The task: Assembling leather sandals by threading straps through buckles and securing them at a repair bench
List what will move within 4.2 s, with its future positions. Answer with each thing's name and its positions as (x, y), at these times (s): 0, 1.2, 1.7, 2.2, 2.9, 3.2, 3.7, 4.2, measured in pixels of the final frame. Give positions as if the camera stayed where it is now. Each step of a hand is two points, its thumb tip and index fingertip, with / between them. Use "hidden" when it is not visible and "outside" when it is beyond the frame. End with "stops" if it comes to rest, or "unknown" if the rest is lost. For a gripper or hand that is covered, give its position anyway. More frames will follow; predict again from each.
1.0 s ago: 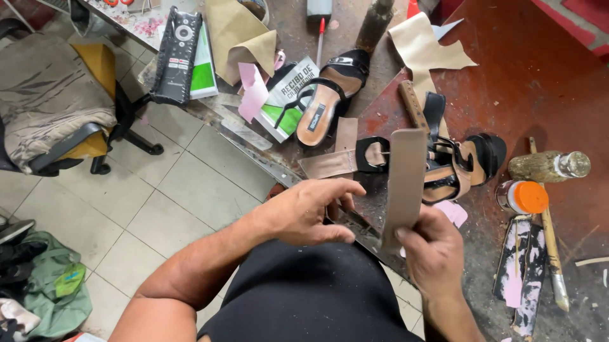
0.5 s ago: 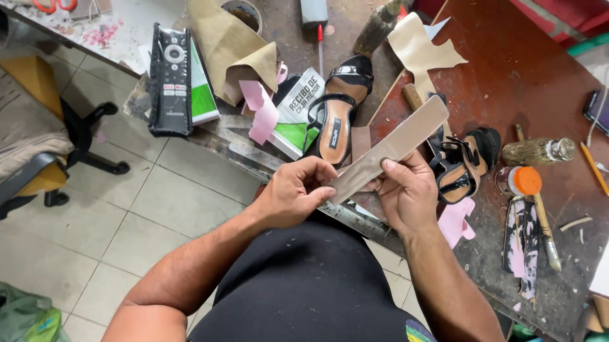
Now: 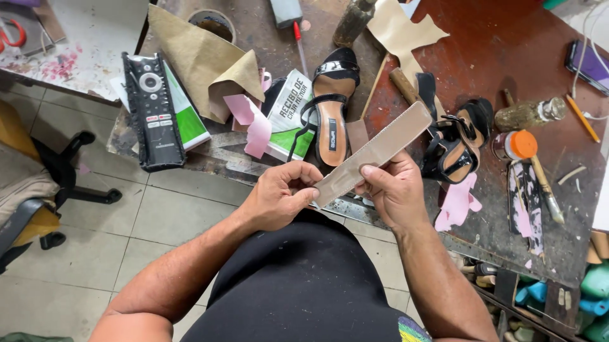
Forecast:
long beige leather strap: (372, 155) (435, 112) (522, 160) (468, 194) (428, 200) (417, 192) (410, 186) (408, 188)
black heeled sandal with thin buckle strap: (332, 106) (332, 106) (332, 106) (332, 96) (344, 101) stops
left hand: (318, 192)/(322, 182) (273, 117)/(276, 115) (271, 132)/(273, 116) (341, 160)/(341, 133) (315, 139)/(317, 120) (315, 147)/(311, 118) (309, 143)/(295, 96) (272, 117)/(280, 83)
right hand: (364, 169)/(374, 159) (426, 123)/(434, 113) (524, 167)/(541, 156) (458, 199)/(469, 197) (426, 204)/(438, 204) (412, 197)/(421, 198) (403, 188)/(411, 189) (400, 188)/(408, 191)

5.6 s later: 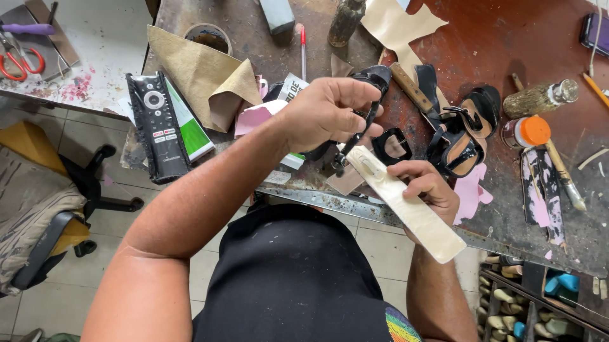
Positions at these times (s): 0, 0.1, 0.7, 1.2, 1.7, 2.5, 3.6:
long beige leather strap: (405, 203) (401, 207) (391, 208) (334, 201) (286, 188) (289, 154) (302, 156)
black heeled sandal with thin buckle strap: (350, 106) (350, 106) (341, 111) (345, 100) (341, 108) (326, 114) (337, 107)
left hand: (361, 128)/(379, 96) (362, 133)/(379, 94) (294, 130)/(305, 115) (310, 145)/(316, 156) (276, 144)/(289, 156) (289, 146)/(291, 130) (312, 148)/(309, 132)
right hand: (394, 198)/(403, 197) (386, 199)/(397, 198) (382, 207)/(395, 203) (342, 173)/(347, 176) (351, 125)/(349, 112) (346, 143)/(348, 112) (334, 137)/(331, 110)

